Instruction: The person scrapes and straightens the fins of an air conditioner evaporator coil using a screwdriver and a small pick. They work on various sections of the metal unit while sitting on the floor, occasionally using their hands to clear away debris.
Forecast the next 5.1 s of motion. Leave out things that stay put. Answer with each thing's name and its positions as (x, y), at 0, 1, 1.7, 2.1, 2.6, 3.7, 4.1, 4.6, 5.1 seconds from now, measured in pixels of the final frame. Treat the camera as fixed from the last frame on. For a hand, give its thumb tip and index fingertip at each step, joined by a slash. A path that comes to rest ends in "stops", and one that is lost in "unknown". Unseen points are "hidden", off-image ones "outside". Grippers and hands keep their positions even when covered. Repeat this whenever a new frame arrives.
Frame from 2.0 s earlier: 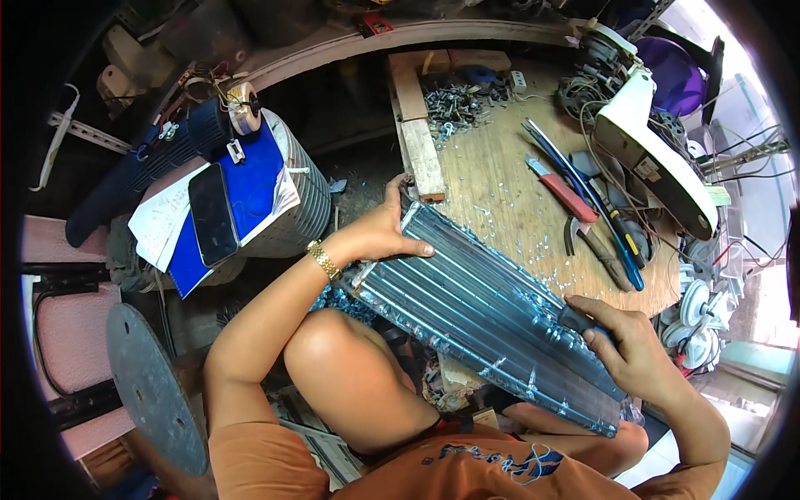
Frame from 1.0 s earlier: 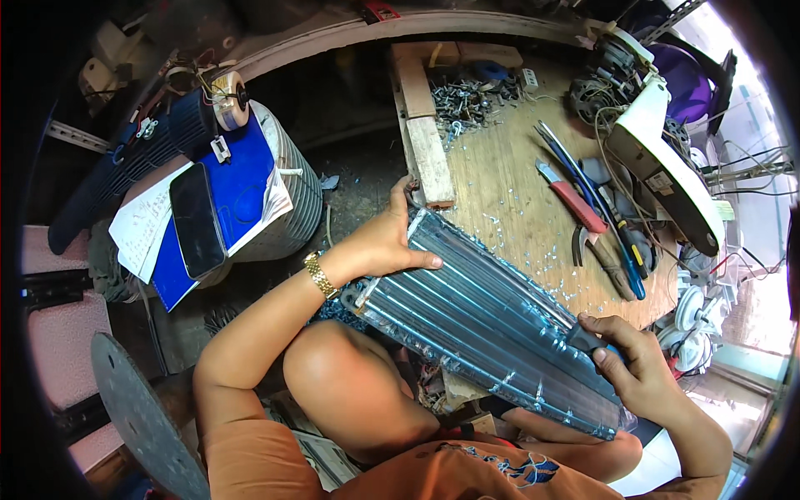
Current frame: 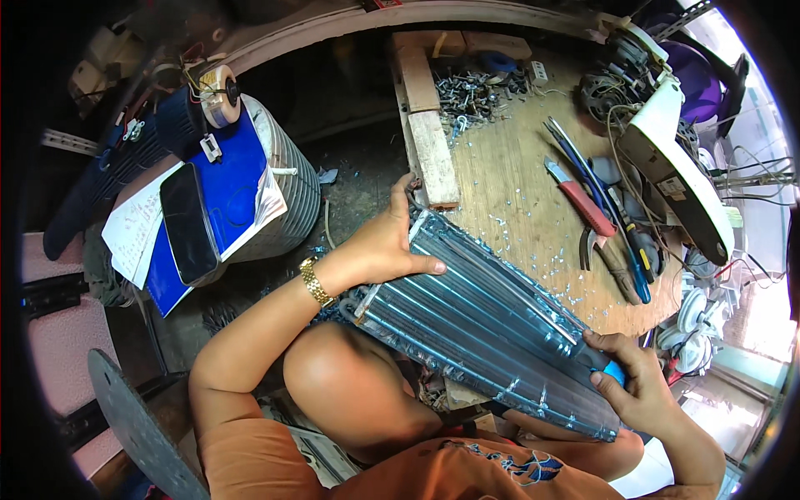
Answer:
long screwdriver with black and blue handle: (555, 327) (563, 334) (575, 339) (564, 339) (568, 340) (569, 358) (579, 345) (571, 348) (585, 361)
right hand: (593, 380)/(589, 344) (604, 386)/(600, 351) (608, 390)/(607, 357) (604, 392)/(603, 366) (600, 393)/(601, 366) (602, 407)/(602, 381) (608, 395)/(608, 371) (600, 397)/(599, 370) (619, 406)/(617, 384)

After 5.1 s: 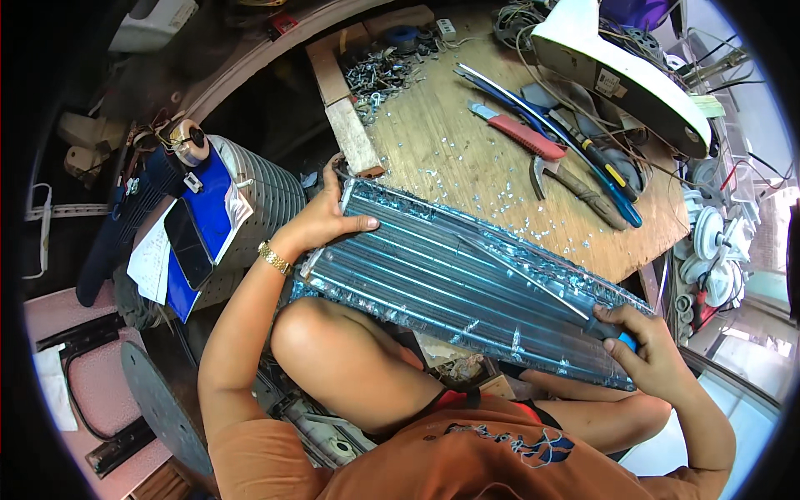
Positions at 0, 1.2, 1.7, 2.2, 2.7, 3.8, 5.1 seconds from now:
blue finned evaporator coil: (458, 281) (466, 288) (460, 283) (463, 278) (461, 282) (473, 282) (475, 285)
right hand: (610, 347)/(604, 320) (600, 348)/(597, 319) (607, 342)/(602, 318) (598, 348)/(590, 315) (593, 347)/(580, 314) (610, 347)/(605, 317) (605, 345)/(602, 322)

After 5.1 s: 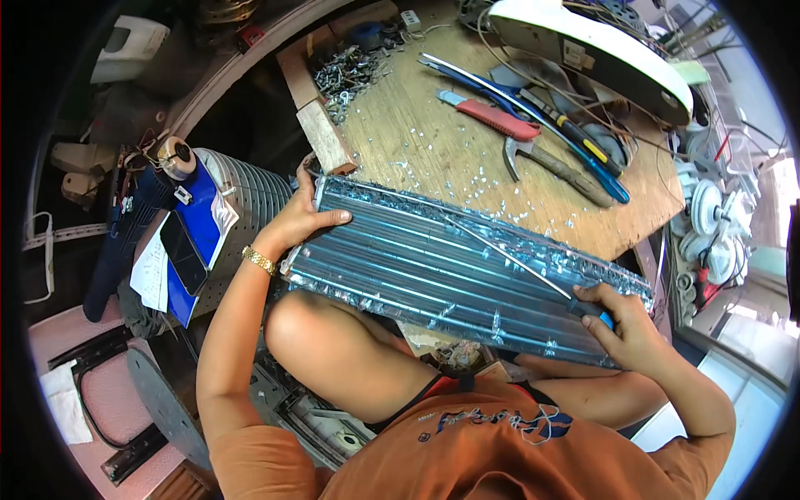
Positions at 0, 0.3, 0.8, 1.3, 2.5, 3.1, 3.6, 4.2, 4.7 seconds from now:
blue finned evaporator coil: (452, 269) (454, 266) (454, 277) (456, 270) (463, 282) (496, 261) (513, 275) (520, 288) (527, 278)
long screwdriver with black and blue handle: (542, 279) (555, 278) (562, 285) (575, 297) (580, 310) (655, 349) (663, 364) (667, 356) (637, 348)
left hand: (350, 217)/(314, 160) (341, 211)/(309, 155) (347, 219)/(312, 160) (339, 211)/(304, 156) (341, 222)/(307, 171) (349, 192)/(303, 118) (589, 271)/(597, 243) (578, 291)/(588, 254) (588, 277)/(592, 240)
right hand: (585, 322)/(580, 298) (603, 331)/(592, 292) (611, 336)/(601, 309) (620, 344)/(615, 316) (619, 362)/(615, 333) (661, 408)/(672, 378) (666, 412)/(676, 386) (675, 406)/(678, 383) (632, 408)/(641, 387)

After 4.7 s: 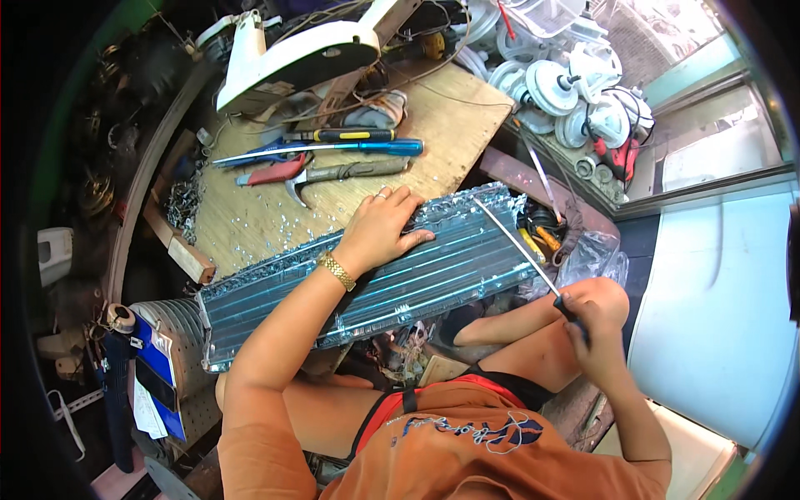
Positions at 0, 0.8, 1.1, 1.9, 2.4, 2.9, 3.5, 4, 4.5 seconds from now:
long screwdriver with black and blue handle: (535, 267) (562, 250) (546, 250) (554, 176) (497, 132) (556, 242) (534, 257) (522, 192) (517, 266)
left hand: (431, 238)/(419, 205) (434, 245)/(428, 202) (437, 249)/(434, 204) (441, 258)/(437, 197) (444, 261)/(438, 193) (442, 252)/(425, 201) (440, 243)/(420, 208) stops
right hand: (573, 328)/(568, 302) (609, 297)/(602, 272) (577, 296)/(566, 270) (563, 183)/(562, 170) (474, 71)/(493, 64) (599, 278)/(598, 255) (598, 299)/(585, 275) (593, 184)/(576, 169) (575, 320)/(561, 282)

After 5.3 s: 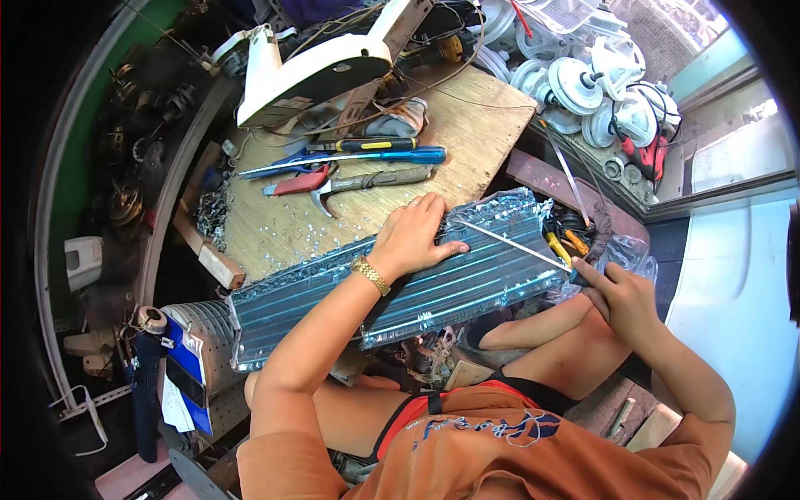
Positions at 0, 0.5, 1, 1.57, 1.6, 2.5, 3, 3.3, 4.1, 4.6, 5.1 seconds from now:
blue finned evaporator coil: (398, 278) (398, 276) (404, 275) (392, 270) (391, 271) (398, 280) (401, 280) (383, 279) (367, 287) (369, 294) (370, 287)
long screwdriver with black and blue handle: (540, 255) (539, 245) (529, 244) (560, 259) (564, 258) (561, 223) (547, 243) (546, 226) (536, 270) (487, 247) (494, 262)
left hand: (467, 253)/(439, 215) (470, 251)/(445, 209) (468, 255)/(446, 209) (462, 248)/(443, 203) (463, 247)/(444, 201) (468, 260)/(454, 208) (467, 246)/(453, 208) (451, 215)/(447, 204) (383, 261)/(365, 232) (387, 269)/(369, 236) (382, 258)/(377, 223)
right hand: (589, 297)/(577, 262) (589, 270)/(582, 241) (575, 277)/(571, 246) (597, 287)/(591, 260) (602, 291)/(596, 264) (621, 243)/(600, 217) (584, 269)/(586, 243) (590, 263)/(594, 246) (602, 314)/(583, 275) (550, 267)/(524, 237) (553, 307)/(536, 269)

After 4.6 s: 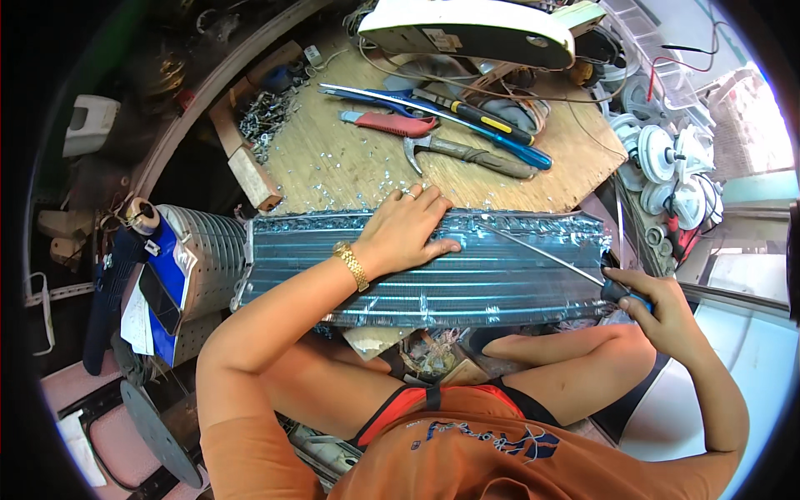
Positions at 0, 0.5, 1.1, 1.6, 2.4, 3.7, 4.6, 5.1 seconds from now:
blue finned evaporator coil: (425, 269) (430, 262) (432, 269) (433, 255) (433, 266) (442, 255) (438, 260) (429, 258)
long screwdriver with black and blue handle: (575, 269) (581, 285) (580, 268) (600, 269) (587, 254) (557, 291) (495, 152) (455, 163)
left hand: (456, 250)/(446, 208) (456, 237)/(462, 199) (456, 249)/(464, 206) (455, 232)/(461, 189) (461, 251)/(467, 205) (508, 217)/(501, 193) (516, 232)/(527, 202) (514, 278)/(543, 248)
right hand: (624, 307)/(611, 273) (616, 343)/(615, 305) (635, 313)/(620, 286) (634, 318)/(626, 287) (645, 310)/(628, 273) (581, 346)/(580, 317) (540, 179)/(538, 150) (530, 214)/(538, 206)

